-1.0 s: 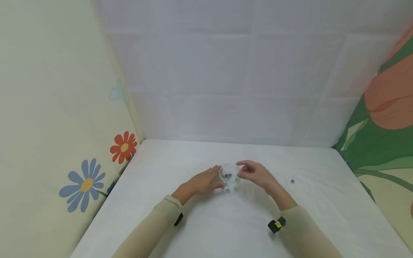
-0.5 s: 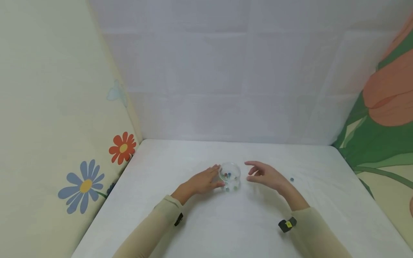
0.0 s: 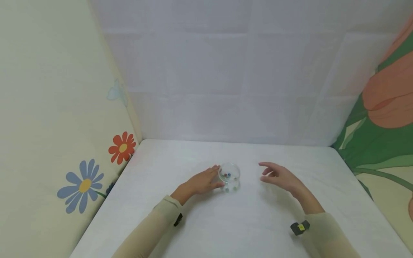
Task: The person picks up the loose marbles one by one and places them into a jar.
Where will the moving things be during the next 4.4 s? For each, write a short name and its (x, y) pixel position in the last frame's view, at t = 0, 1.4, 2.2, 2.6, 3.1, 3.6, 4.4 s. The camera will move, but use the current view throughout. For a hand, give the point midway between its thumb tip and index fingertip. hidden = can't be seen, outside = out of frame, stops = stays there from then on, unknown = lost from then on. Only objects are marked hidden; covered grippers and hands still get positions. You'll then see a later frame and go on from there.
small blue-green glass marble: (291, 180) (291, 180) (291, 180) (292, 178) (293, 176) (287, 173) (281, 171)
right hand: (252, 170) (283, 178) (285, 180) (287, 180) (286, 176) (280, 173) (273, 170)

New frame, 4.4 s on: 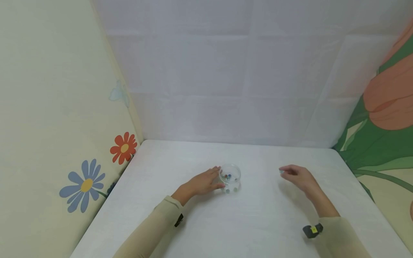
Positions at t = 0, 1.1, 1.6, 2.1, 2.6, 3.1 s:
small blue-green glass marble: (282, 172) (270, 168) (262, 167) (254, 167) (244, 166) hidden
right hand: (274, 171) (261, 168) (253, 167) (246, 166) (237, 167) unknown

